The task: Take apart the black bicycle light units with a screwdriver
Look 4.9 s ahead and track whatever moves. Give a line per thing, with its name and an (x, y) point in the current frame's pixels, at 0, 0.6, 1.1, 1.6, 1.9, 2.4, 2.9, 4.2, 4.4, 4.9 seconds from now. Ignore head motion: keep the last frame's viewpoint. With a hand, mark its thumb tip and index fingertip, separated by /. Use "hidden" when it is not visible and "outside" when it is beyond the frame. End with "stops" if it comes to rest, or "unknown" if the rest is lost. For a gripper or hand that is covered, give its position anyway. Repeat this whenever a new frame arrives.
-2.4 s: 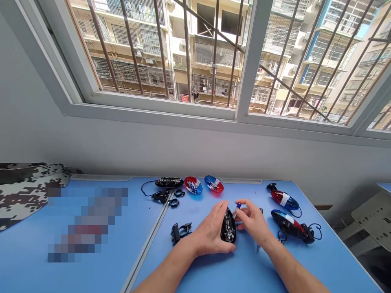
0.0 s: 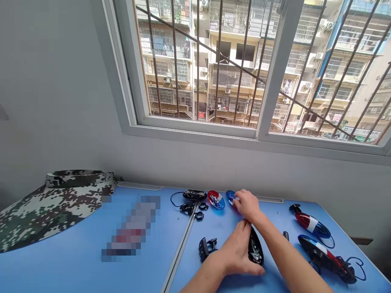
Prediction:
black oval bicycle light base: (255, 247) (260, 255) (255, 256) (257, 251) (257, 250) (257, 251) (257, 246) (260, 248) (260, 249) (260, 251)
left hand: (220, 276)/(214, 214) (215, 278)/(205, 216) (200, 256)/(206, 226) (200, 249)/(208, 228) (201, 250)/(205, 237) (202, 252)/(209, 236) (201, 241)/(202, 217) (196, 239)/(203, 227) (190, 236)/(198, 231) (204, 256)/(212, 224)
right hand: (192, 198)/(191, 197) (214, 240)/(209, 224) (209, 261)/(209, 226) (224, 251)/(211, 224) (221, 253)/(214, 221) (223, 250)/(216, 223) (220, 249)/(215, 227) (219, 247)/(217, 225) (220, 249)/(216, 229) (220, 251)/(213, 229)

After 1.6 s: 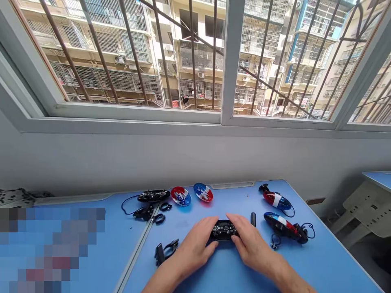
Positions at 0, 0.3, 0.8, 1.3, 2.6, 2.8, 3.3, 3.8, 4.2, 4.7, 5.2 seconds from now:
black oval bicycle light base: (224, 230) (224, 230) (224, 230) (225, 225) (227, 226) (227, 227) (226, 230) (222, 221) (204, 203) (187, 193) (181, 192)
black wired switch with handlebar clamp: (165, 251) (165, 251) (165, 251) (165, 251) (165, 251) (165, 251) (165, 251) (165, 251) (165, 251) (165, 251) (177, 251)
left hand: (170, 242)/(179, 220) (171, 243)/(175, 229) (172, 245)/(180, 227) (172, 233)/(174, 209) (166, 234)/(175, 219) (160, 232)/(170, 225) (175, 248)/(183, 214) (176, 235)/(182, 218) (164, 212)/(162, 199) (147, 201)/(141, 190) (140, 199)/(134, 190)
right hand: (194, 238)/(181, 215) (192, 240)/(185, 211) (194, 237)/(188, 212) (192, 236)/(187, 216) (190, 234)/(189, 214) (191, 237)/(187, 218) (191, 239)/(183, 220) (190, 232)/(189, 206) (187, 235)/(181, 227) outside (134, 277)/(127, 267)

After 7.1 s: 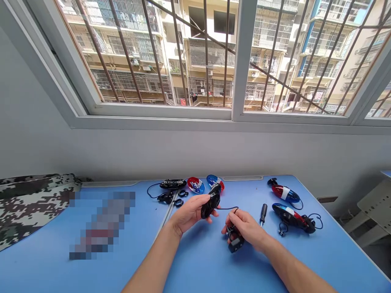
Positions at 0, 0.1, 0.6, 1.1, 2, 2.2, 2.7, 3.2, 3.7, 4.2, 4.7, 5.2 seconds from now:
black oval bicycle light base: (211, 202) (211, 202) (218, 205) (214, 203) (221, 210) (219, 209) (221, 205) (231, 173) (218, 170) (214, 170) (217, 172) (219, 178)
black wired switch with handlebar clamp: (234, 238) (234, 241) (235, 251) (245, 211) hidden hidden hidden hidden hidden hidden hidden (230, 180)
red-white-blue oval light cover: (214, 181) (214, 181) (214, 181) (214, 181) (214, 181) (214, 181) (214, 181) (214, 181) (205, 179) (204, 178) (208, 186) (208, 186)
left hand: (171, 196)/(175, 203) (172, 197)/(176, 204) (180, 218)/(182, 210) (177, 215)/(178, 209) (177, 220)/(183, 198) (174, 222)/(181, 197) (173, 217)/(178, 194) (179, 214)/(182, 198) (183, 219)/(179, 197) (180, 215)/(178, 194) stops
right hand: (183, 210)/(185, 222) (180, 214)/(183, 227) (180, 230)/(183, 244) (200, 193)/(196, 197) (190, 220)/(182, 203) (186, 220)/(181, 204) (190, 216)/(187, 204) (193, 179)/(195, 178) (184, 181)/(188, 177) (182, 180)/(185, 176) (183, 183)/(184, 175) (192, 190)/(192, 186)

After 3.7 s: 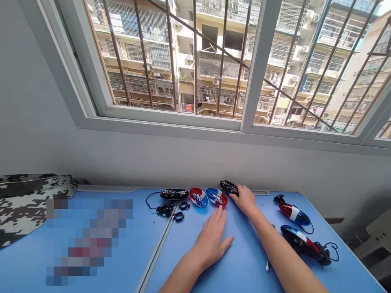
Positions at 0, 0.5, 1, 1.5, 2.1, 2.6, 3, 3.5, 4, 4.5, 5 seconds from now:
black oval bicycle light base: (229, 187) (225, 186) (228, 188) (233, 196) stops
black wired switch with handlebar clamp: hidden hidden hidden (240, 197) (240, 200) (241, 203) (247, 213) stops
black bicycle light with red-white-blue cover and wired switch: (301, 241) (301, 241) (301, 241) (301, 241) (301, 241) (301, 241) (301, 241) (301, 241) (345, 275) (332, 271) (333, 271)
red-white-blue oval light cover: (216, 197) (216, 196) (222, 205) stops
left hand: (187, 238)/(182, 211) (183, 233)/(182, 207) (183, 232)/(182, 209) (183, 232)/(182, 209) (183, 233)/(183, 211) (181, 232)/(181, 211) (180, 229)/(181, 213) (182, 219)/(185, 212) (187, 226)/(189, 221) stops
right hand: (188, 193)/(192, 190) (186, 192)/(189, 188) (187, 196)/(188, 187) (196, 204)/(196, 199) (192, 202)/(195, 200) (195, 204)/(193, 196) (195, 207)/(196, 199) (258, 225)/(252, 218) (261, 251)/(255, 237) (292, 248)/(287, 231) (257, 244)/(253, 232)

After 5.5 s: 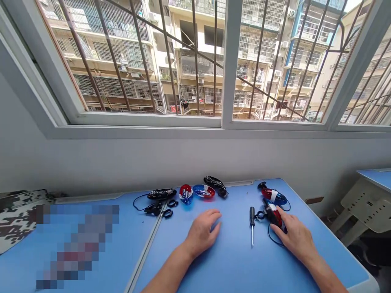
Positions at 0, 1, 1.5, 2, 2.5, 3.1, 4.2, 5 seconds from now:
black bicycle light with red-white-blue cover and wired switch: (273, 215) (305, 223) (218, 228) (215, 221) (212, 220) (214, 222) (215, 220) (220, 218)
left hand: (175, 221)/(182, 217) (176, 221)/(181, 211) (174, 234)/(180, 208) (172, 231)/(179, 219) (171, 232)/(173, 221) (172, 231)/(171, 224) (174, 223)/(177, 219) unknown
right hand: (231, 222)/(230, 207) (251, 211)/(247, 218) (185, 216)/(185, 222) (184, 213)/(183, 220) (192, 207)/(190, 211) (191, 245)/(186, 227) (197, 209)/(196, 199) (204, 210)/(208, 211)

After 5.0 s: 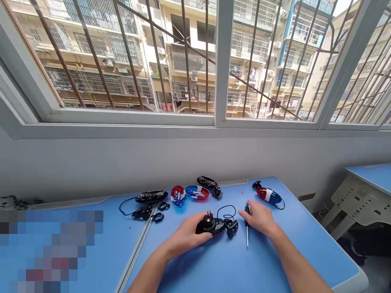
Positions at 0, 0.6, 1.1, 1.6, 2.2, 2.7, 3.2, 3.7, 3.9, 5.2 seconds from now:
black-handled screwdriver: (247, 221) (251, 195) (244, 195) (226, 192) (217, 199) (217, 201) (215, 200) (215, 200) (215, 200) (221, 201)
right hand: (199, 209)/(203, 210) (213, 187)/(212, 183) (204, 191)/(206, 181) (191, 196)/(195, 186) (188, 207)/(189, 196) (186, 209)/(186, 198) (185, 211)/(185, 200) (186, 212)/(186, 200) (185, 212)/(184, 199) (187, 208)/(190, 197)

